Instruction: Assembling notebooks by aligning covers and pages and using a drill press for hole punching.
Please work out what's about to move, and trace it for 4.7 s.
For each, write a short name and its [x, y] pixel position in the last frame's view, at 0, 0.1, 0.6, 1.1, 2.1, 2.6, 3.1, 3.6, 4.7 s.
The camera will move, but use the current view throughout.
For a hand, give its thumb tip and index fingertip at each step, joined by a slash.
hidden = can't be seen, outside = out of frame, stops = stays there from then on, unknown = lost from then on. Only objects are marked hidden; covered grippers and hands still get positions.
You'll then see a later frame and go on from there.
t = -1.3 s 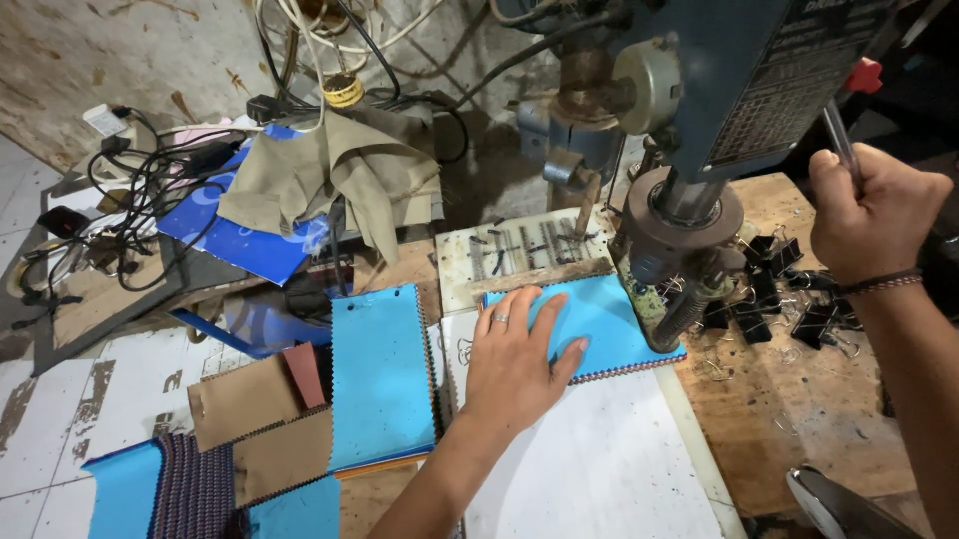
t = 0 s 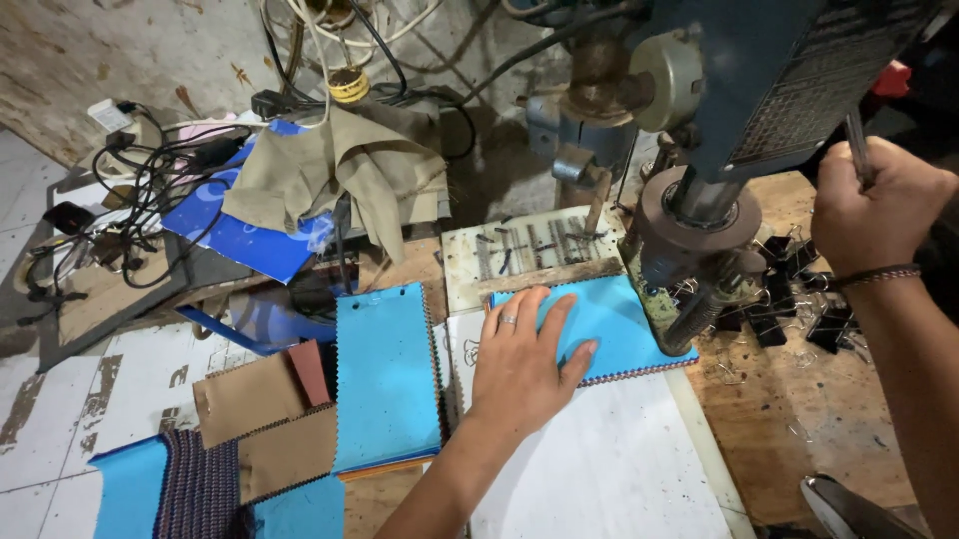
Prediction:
metal drill press feed handle with red knobs: [857, 142] [854, 140] [846, 132] [837, 130] [820, 136] [813, 137] [813, 137] [814, 136] [906, 107]
right hand: [845, 142]/[859, 207] [843, 151]/[862, 205] [827, 145]/[844, 205] [810, 142]/[852, 197] [803, 140]/[828, 192] [802, 143]/[821, 188] [803, 139]/[816, 186] [798, 134]/[817, 183] [953, 140]/outside

